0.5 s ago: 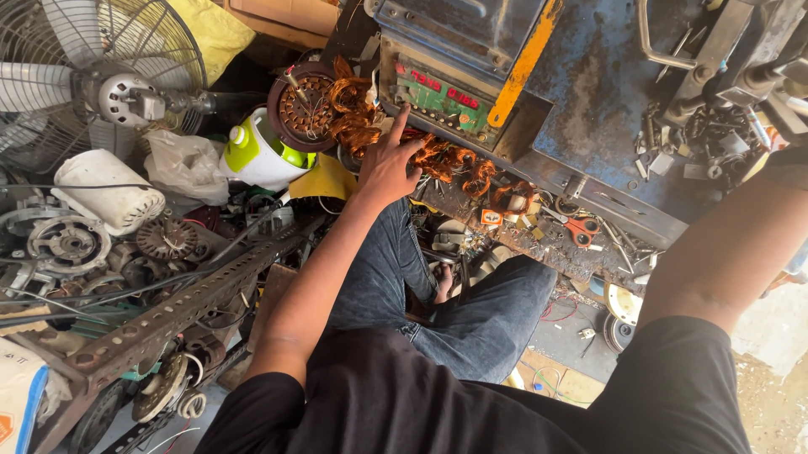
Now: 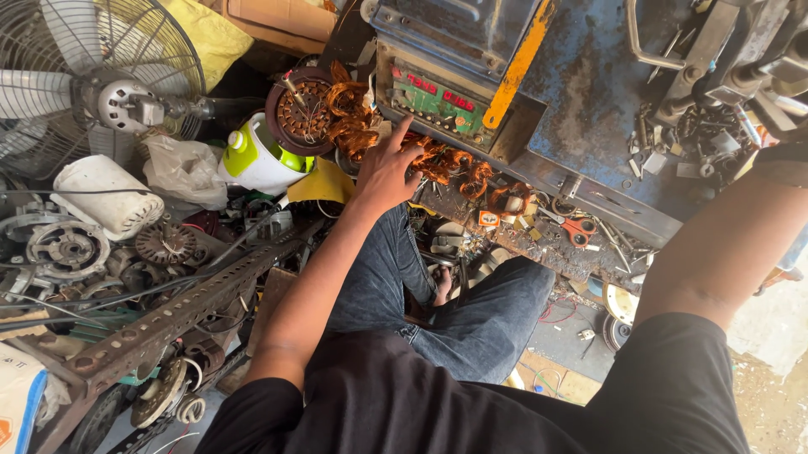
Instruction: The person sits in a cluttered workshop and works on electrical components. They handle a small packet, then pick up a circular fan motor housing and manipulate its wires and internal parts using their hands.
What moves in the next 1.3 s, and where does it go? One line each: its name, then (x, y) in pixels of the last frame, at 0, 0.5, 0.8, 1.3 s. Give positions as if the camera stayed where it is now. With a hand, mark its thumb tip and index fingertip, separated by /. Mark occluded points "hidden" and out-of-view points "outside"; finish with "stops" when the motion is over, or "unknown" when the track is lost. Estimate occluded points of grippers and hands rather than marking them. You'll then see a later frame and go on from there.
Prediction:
left hand: (417, 175)/(418, 151) (429, 189)/(437, 160) (401, 272)/(406, 244) (366, 284)/(400, 323)

